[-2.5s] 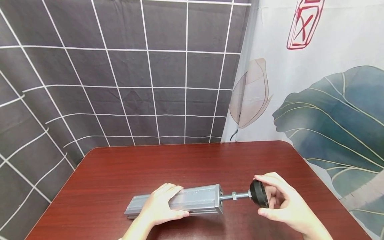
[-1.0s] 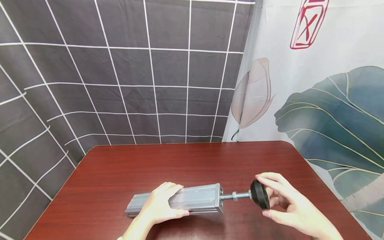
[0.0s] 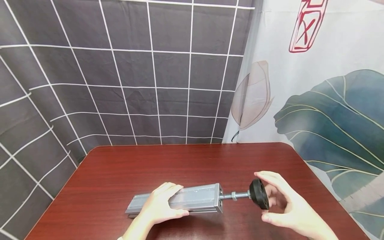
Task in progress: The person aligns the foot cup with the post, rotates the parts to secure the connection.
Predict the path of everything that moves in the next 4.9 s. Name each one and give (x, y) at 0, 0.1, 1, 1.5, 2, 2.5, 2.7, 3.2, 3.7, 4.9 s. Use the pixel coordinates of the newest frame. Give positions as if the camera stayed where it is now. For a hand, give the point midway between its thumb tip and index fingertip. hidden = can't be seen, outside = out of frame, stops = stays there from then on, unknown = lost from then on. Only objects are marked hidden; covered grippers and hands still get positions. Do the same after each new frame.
right hand: (262, 195) (263, 197) (262, 193) (265, 196) (263, 196) (262, 195) (262, 192) (268, 198) (263, 198) (267, 202)

